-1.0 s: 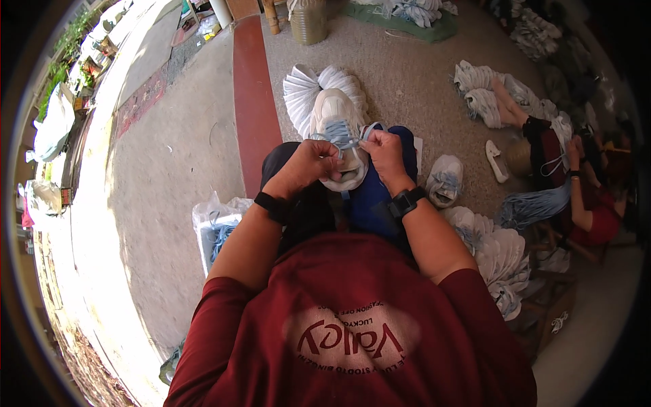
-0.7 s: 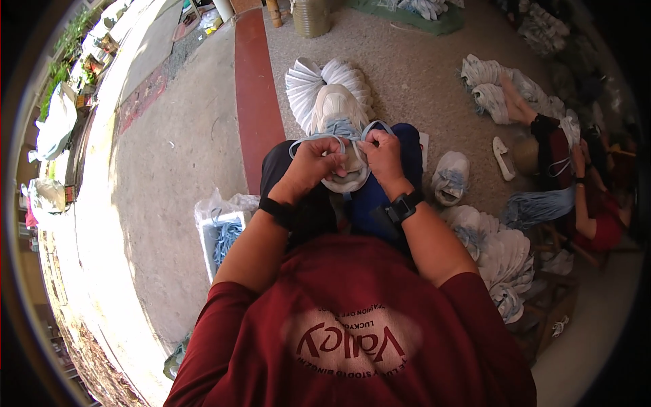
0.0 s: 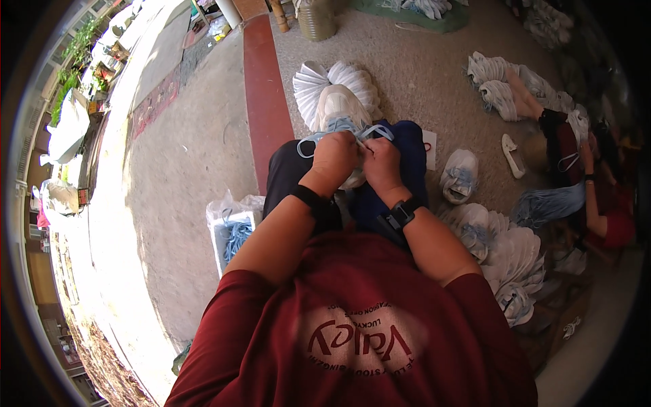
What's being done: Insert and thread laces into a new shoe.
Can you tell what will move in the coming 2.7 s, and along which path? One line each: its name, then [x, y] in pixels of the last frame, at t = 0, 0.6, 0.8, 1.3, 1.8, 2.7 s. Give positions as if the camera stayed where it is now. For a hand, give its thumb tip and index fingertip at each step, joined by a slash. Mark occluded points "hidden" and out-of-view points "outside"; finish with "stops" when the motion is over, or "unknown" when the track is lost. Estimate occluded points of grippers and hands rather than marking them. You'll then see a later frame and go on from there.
left hand: [353, 146]/[349, 146] [285, 139]/[284, 142] [320, 144]/[319, 143] [326, 143]/[324, 140] [334, 153]/[330, 153] [309, 142]/[305, 134]
right hand: [362, 146]/[364, 148] [337, 156]/[338, 154] [340, 157]/[339, 151] [343, 157]/[336, 147] [340, 152]/[339, 149] [352, 181]/[354, 174]

